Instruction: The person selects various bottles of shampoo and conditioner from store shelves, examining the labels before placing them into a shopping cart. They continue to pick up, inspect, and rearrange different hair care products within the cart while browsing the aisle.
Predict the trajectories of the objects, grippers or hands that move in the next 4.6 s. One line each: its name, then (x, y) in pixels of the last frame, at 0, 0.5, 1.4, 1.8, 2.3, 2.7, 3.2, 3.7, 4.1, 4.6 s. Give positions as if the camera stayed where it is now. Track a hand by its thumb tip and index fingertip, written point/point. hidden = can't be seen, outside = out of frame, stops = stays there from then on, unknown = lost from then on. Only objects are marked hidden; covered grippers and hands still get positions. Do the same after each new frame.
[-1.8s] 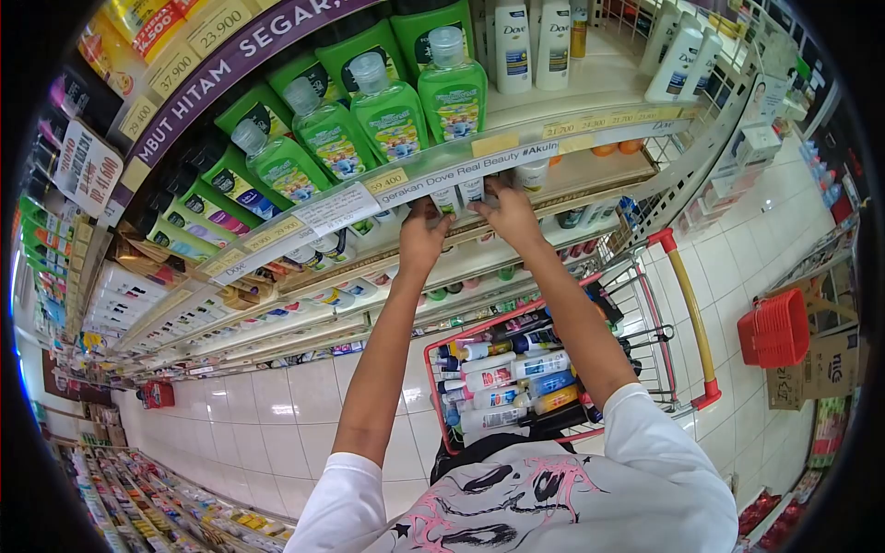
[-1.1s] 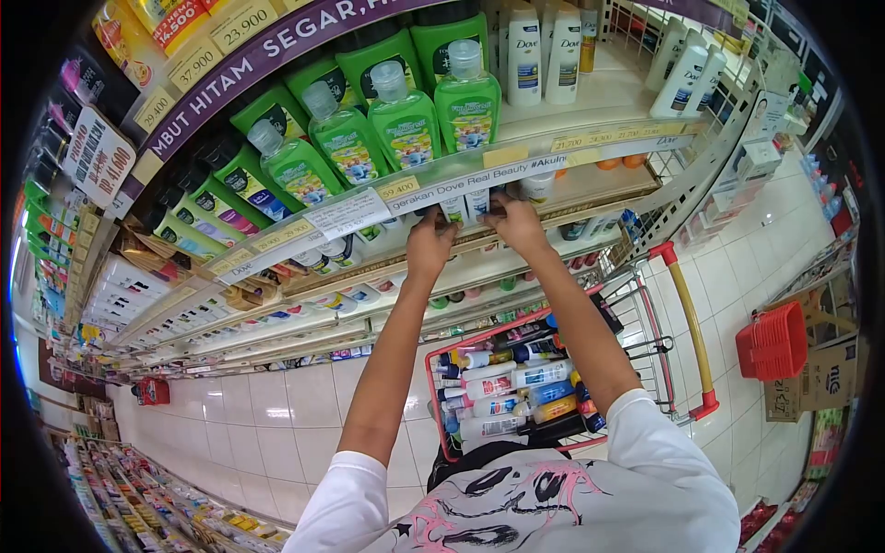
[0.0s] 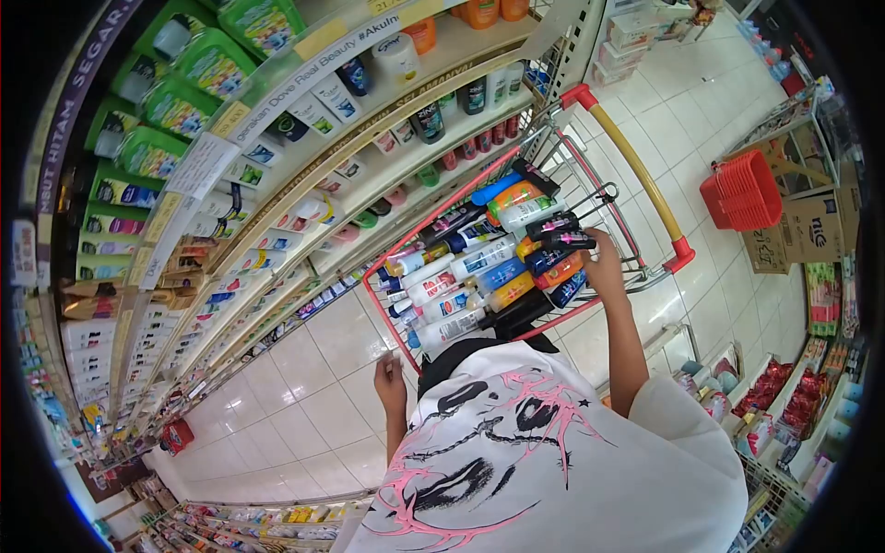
dark Clear shampoo bottle with green label: (550, 257) (541, 265) (555, 253) (547, 256) (517, 255) (382, 252) (278, 182) (270, 177) (277, 164) (287, 147)
left hand: (395, 360)/(391, 352) (397, 340)/(392, 328) (393, 361)/(391, 353) (400, 355)/(396, 345) (431, 331)/(423, 312) (406, 278)/(380, 255) (282, 179)/(276, 176) (267, 173)/(262, 171) (273, 156)/(264, 148) (279, 142)/(271, 132)
right hand: (582, 251)/(588, 230) (562, 268)/(567, 244) (572, 291)/(566, 274) (548, 271)/(541, 245) (509, 279)/(519, 244) (371, 264)/(384, 228) (490, 291)/(500, 296) (603, 273)/(604, 275) (584, 269)/(590, 270) (585, 269)/(588, 272)

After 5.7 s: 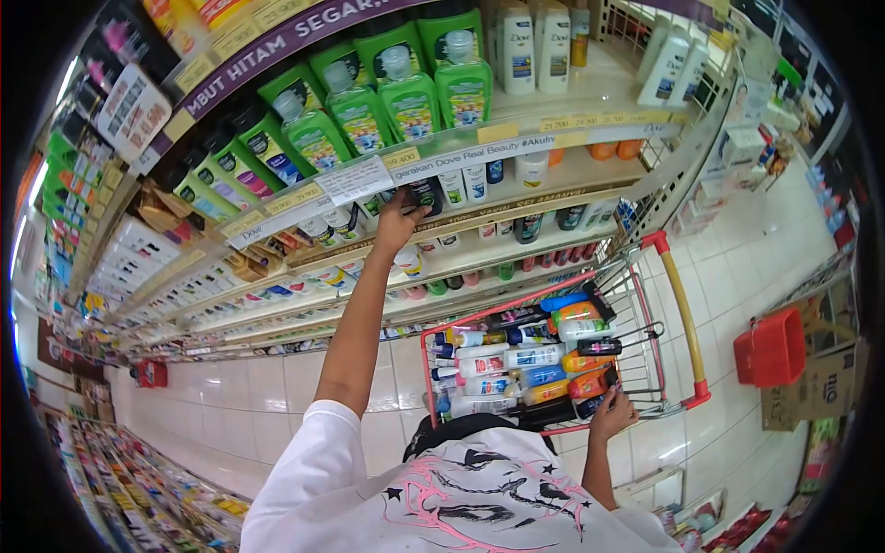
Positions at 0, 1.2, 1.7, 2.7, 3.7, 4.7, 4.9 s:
dark blue Clear shampoo bottle: (589, 406) (590, 406) (580, 398) (550, 392) (527, 223) (501, 175) (501, 176)
left hand: (427, 209)/(413, 189) (412, 437)/(408, 425) (454, 375)/(456, 354) (538, 417)/(544, 376) (480, 401)/(466, 368) (416, 478)/(413, 476) (414, 479)/(412, 478)
right hand: (614, 389)/(614, 397) (584, 418)/(602, 393) (576, 413)/(592, 393) (579, 377)/(574, 376) (517, 227)/(534, 212) (489, 181)/(511, 167) (494, 186)/(512, 171)

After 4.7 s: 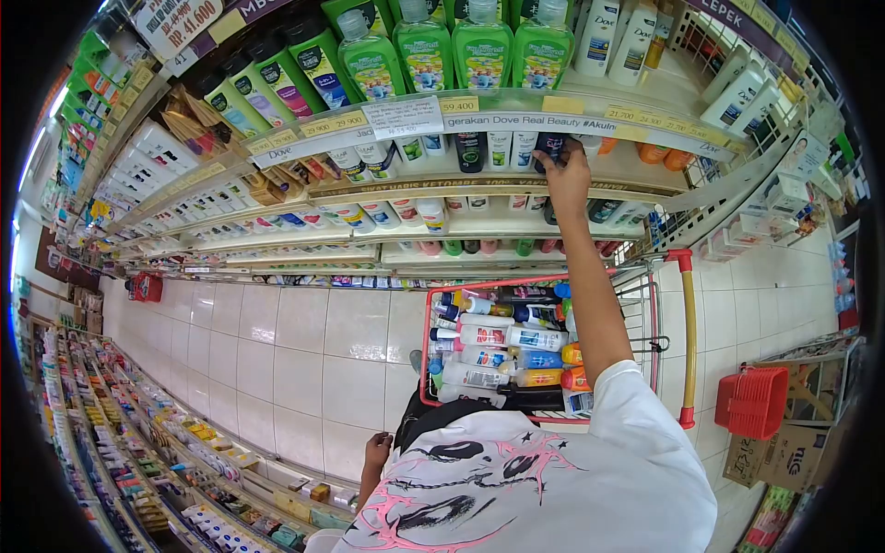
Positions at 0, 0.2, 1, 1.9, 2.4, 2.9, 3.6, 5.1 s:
orange bottle with pink cap: (575, 377) (575, 377) (575, 377) (575, 377) (579, 382) (577, 367) (532, 343) (532, 340)
left hand: (391, 435)/(389, 432) (389, 436)/(387, 435) (391, 439)/(390, 437) (380, 401)/(382, 400) (419, 378)/(422, 373) (452, 370)/(453, 353) (513, 383)/(517, 342) (507, 388)/(517, 343)
right hand: (538, 152)/(563, 145) (541, 158)/(563, 148) (549, 164)/(565, 150) (577, 392)/(585, 366) (577, 394)/(579, 369) (559, 374)/(586, 353) (557, 315)/(539, 326) (547, 321)/(533, 325)

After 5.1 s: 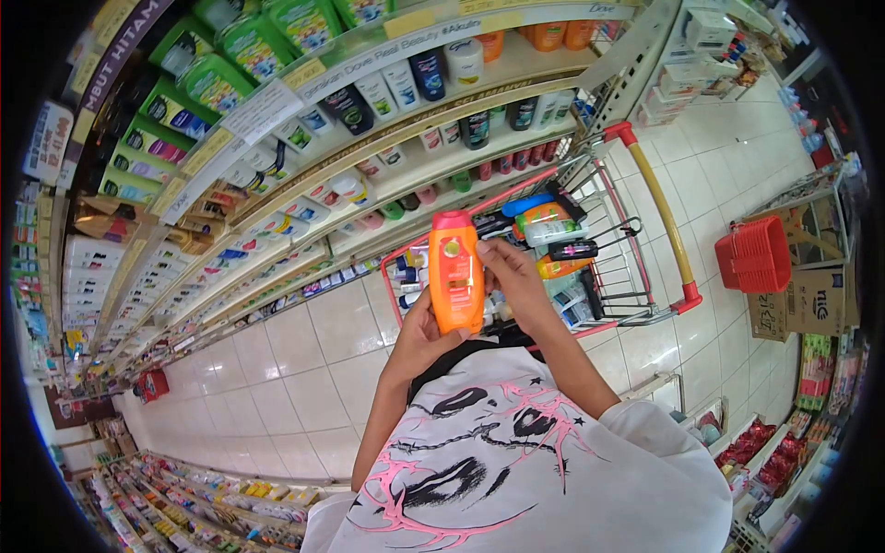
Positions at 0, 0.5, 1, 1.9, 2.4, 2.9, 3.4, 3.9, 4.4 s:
orange bottle with pink cap: (455, 274) (462, 268) (464, 268) (468, 271) (472, 268) (470, 267) (481, 216) (534, 43) (510, 40)
right hand: (482, 247)/(472, 256) (489, 244)/(477, 252) (489, 243)/(479, 251) (494, 246)/(481, 254) (497, 243)/(486, 251) (493, 246)/(482, 249) (463, 243)/(488, 195) (504, 54)/(544, 39) (496, 47)/(530, 25)

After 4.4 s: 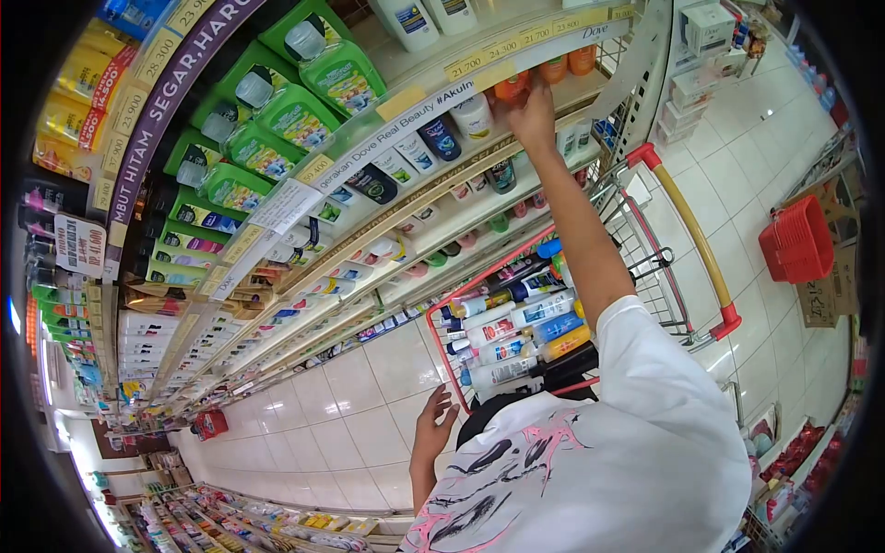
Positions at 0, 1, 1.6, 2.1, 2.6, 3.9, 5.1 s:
orange bottle with yellow cap: (595, 312) (595, 312) (591, 308) (588, 328) (612, 344) (586, 127) (541, 79)
left hand: (457, 408)/(443, 386) (459, 404)/(447, 381) (436, 412)/(428, 397) (460, 427)/(454, 408) (547, 402)/(535, 378) (573, 321)/(557, 298) (552, 361)/(547, 346)
right hand: (499, 97)/(527, 65) (512, 103)/(515, 78) (597, 318)/(597, 303) (594, 313)/(585, 301) (598, 341)/(613, 306) (569, 141)/(586, 106) (544, 94)/(545, 66)

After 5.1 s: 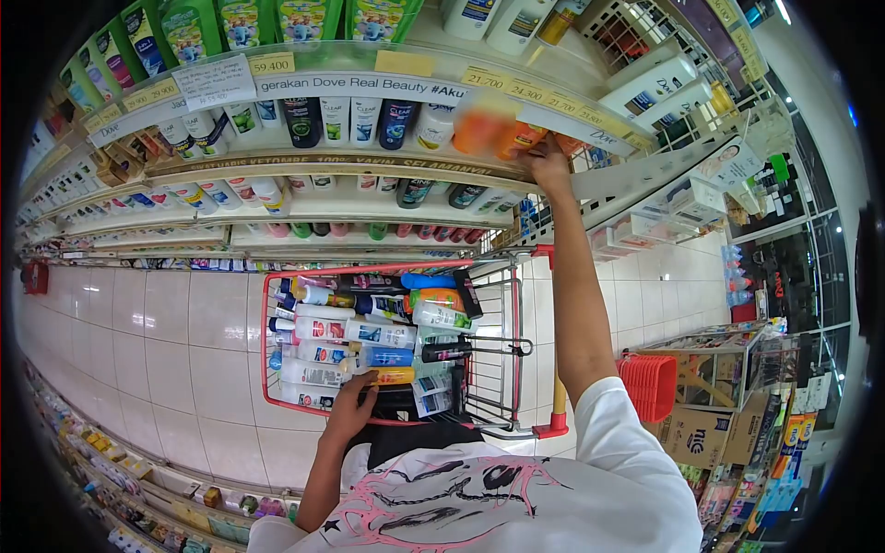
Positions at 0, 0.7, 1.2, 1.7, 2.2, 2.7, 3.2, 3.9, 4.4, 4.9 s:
orange bottle with green cap: (436, 299) (436, 299) (436, 299) (436, 299) (427, 302) (427, 312) (437, 348) (528, 198) (568, 151) (556, 141)
white and green bottle: (441, 317) (441, 317) (441, 317) (435, 316) (440, 342) stops
left hand: (375, 391)/(375, 374) (370, 387)/(369, 370) (370, 384)/(369, 365) (373, 389)/(370, 368) (370, 395)/(363, 374) (378, 389)/(372, 368) (427, 373)/(428, 348) (415, 359)/(410, 321) (365, 400)/(360, 374) (368, 396)/(361, 371)
right hand: (513, 151)/(530, 130) (515, 167)/(529, 145) (432, 362)/(428, 342) (441, 343)/(447, 322) (432, 315)/(437, 288) (430, 336)/(440, 298) (477, 319)/(451, 340) (502, 205)/(541, 186) (538, 148)/(577, 152) (534, 139)/(571, 137)

